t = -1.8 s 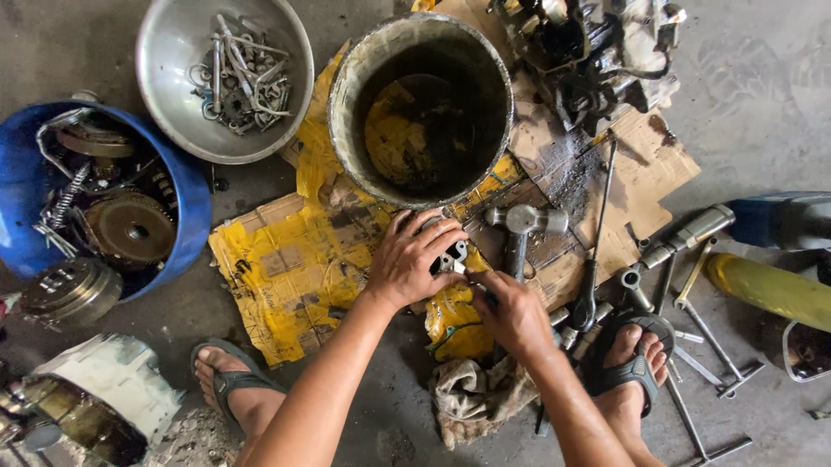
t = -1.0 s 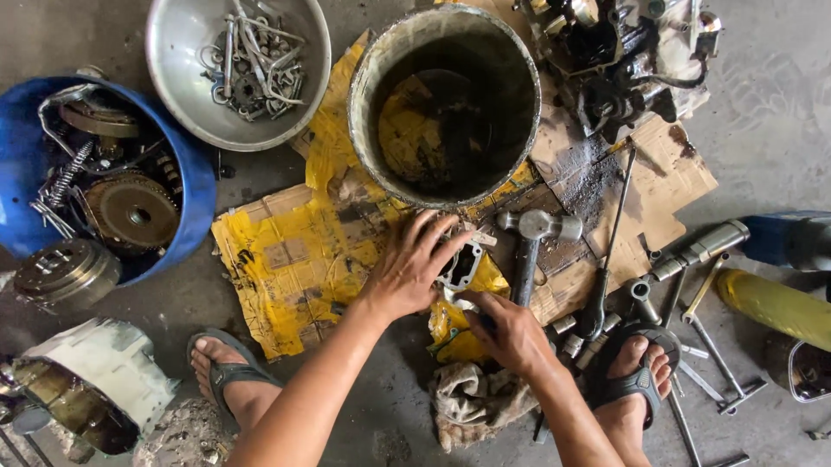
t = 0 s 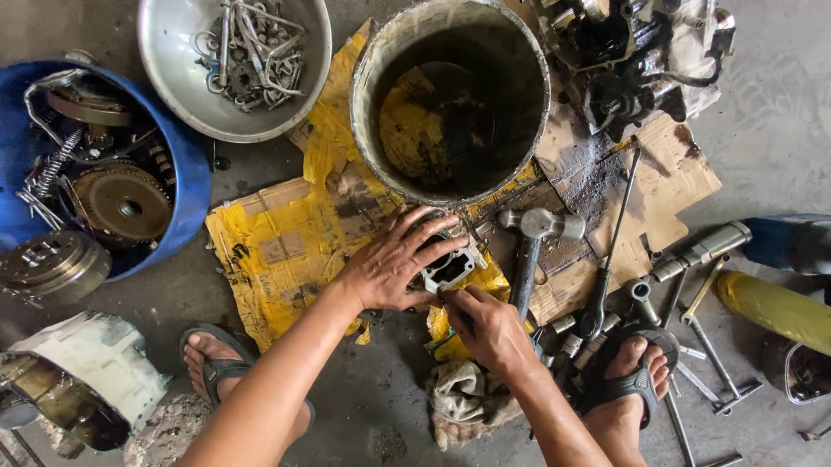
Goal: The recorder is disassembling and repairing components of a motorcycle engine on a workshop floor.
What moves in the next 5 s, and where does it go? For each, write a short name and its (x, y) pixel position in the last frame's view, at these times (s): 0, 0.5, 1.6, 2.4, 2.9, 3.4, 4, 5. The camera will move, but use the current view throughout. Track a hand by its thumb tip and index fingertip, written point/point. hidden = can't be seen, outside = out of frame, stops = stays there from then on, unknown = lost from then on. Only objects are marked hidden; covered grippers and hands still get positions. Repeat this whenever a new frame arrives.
blue-handled utility knife: (475, 319) (479, 314) (490, 306) (490, 307) (496, 301) (484, 292) (482, 314) (475, 310)
left hand: (445, 300)/(466, 237) (443, 294)/(459, 240) (448, 295)/(458, 246) (448, 296)/(461, 245) (451, 283)/(458, 245) (454, 271)/(451, 246) (448, 304)/(453, 236) (451, 297)/(455, 238)
right hand: (450, 313)/(446, 302) (450, 315)/(451, 301) (456, 313)/(453, 298) (452, 314)/(453, 296) (460, 307)/(456, 286) (462, 295)/(458, 275) (457, 308)/(452, 294) (447, 310)/(449, 295)

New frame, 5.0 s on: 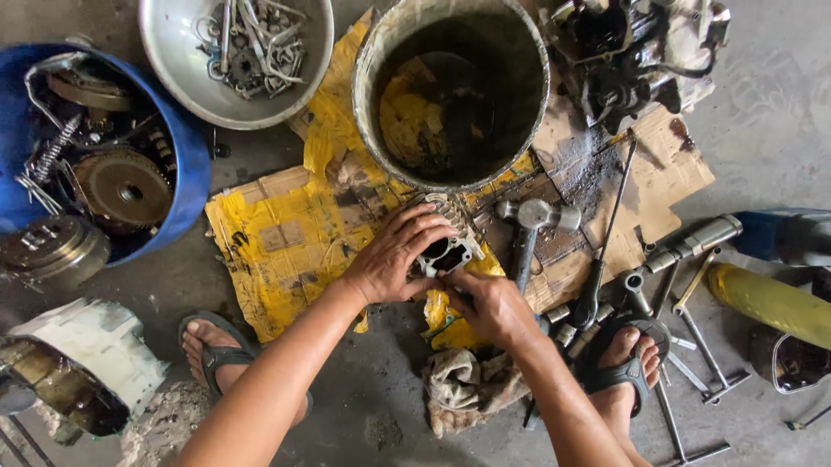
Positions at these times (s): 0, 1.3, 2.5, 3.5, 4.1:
blue-handled utility knife: (475, 301) (483, 297) (490, 294) (483, 283) (490, 291)
left hand: (452, 287)/(456, 229) (453, 284)/(453, 231) (453, 284)/(455, 231) (457, 264)/(450, 231) (454, 275)/(451, 231)
right hand: (447, 301)/(449, 286) (452, 300)/(452, 284) (453, 298)/(453, 282) (459, 291)/(460, 271) (453, 291)/(455, 281)

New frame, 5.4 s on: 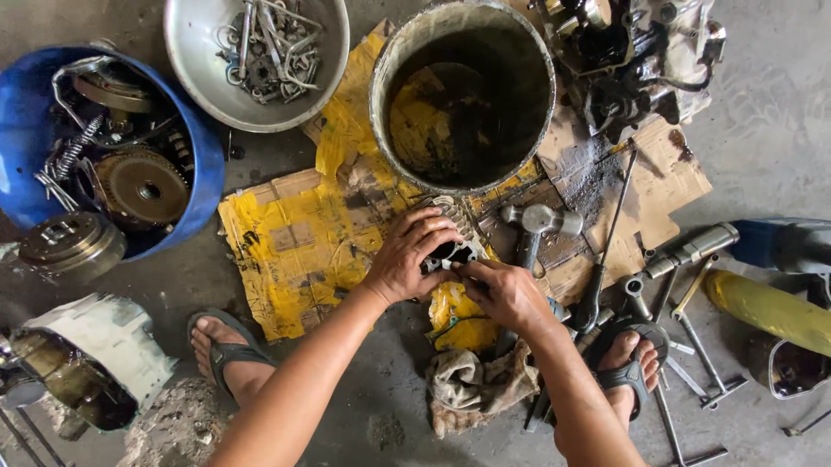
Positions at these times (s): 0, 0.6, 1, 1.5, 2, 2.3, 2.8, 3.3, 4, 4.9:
blue-handled utility knife: (499, 291) (499, 290) (497, 291) (495, 288) (497, 289) (497, 289) (492, 289) (481, 302) (486, 290) (487, 294)

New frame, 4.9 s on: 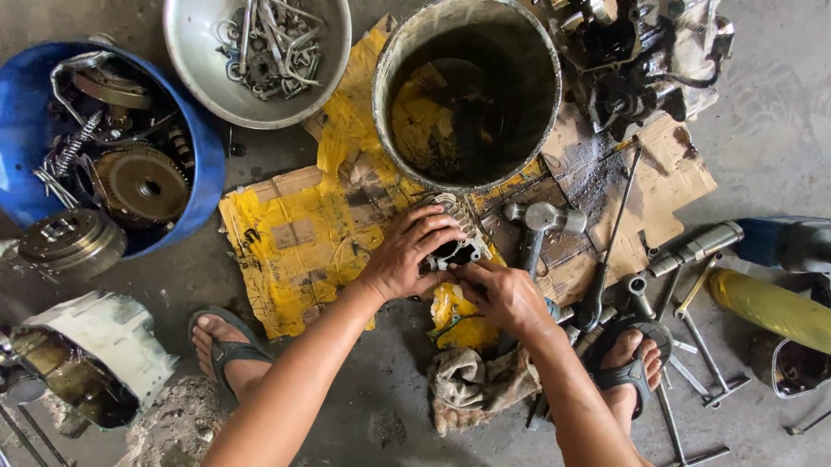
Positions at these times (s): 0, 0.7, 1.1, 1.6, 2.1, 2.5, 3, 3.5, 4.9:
left hand: (462, 277)/(464, 232) (463, 277)/(465, 231) (463, 274)/(465, 231) (465, 276)/(465, 232) (464, 297)/(465, 228) (460, 281)/(467, 225) (461, 279)/(466, 229) (461, 279)/(464, 229) (468, 286)/(470, 227)

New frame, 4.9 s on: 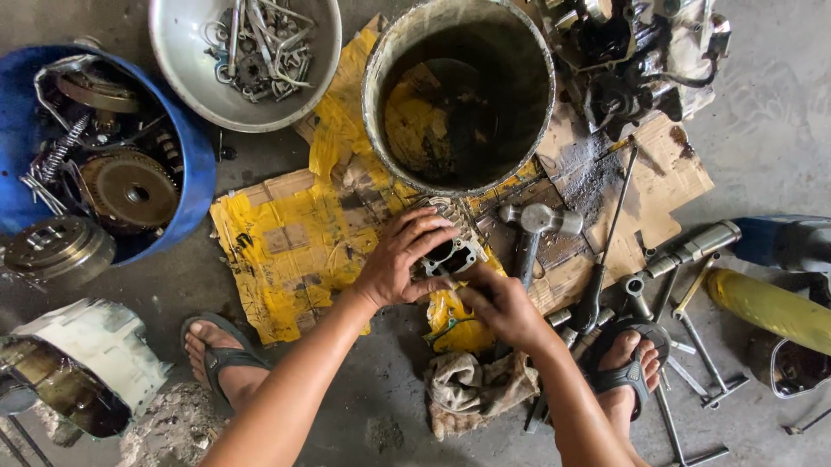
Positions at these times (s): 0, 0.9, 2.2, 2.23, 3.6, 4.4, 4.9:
finned metal engine cylinder block: (444, 243) (439, 257) (439, 260) (440, 260) (457, 267) stops
blue-handled utility knife: (488, 298) (506, 277) (516, 355) (518, 357) (513, 329) (508, 322) (506, 318)
left hand: (459, 290)/(460, 231) (456, 225)/(452, 229) (429, 285)/(398, 233) (423, 286)/(398, 233) (475, 313)/(445, 247) (473, 308)/(465, 245) (475, 303)/(463, 247)
right hand: (465, 294)/(457, 285) (455, 253)/(463, 269) (514, 311)/(494, 317) (515, 311)/(494, 318) (488, 323)/(468, 303) (485, 320)/(465, 303) (486, 316)/(466, 297)

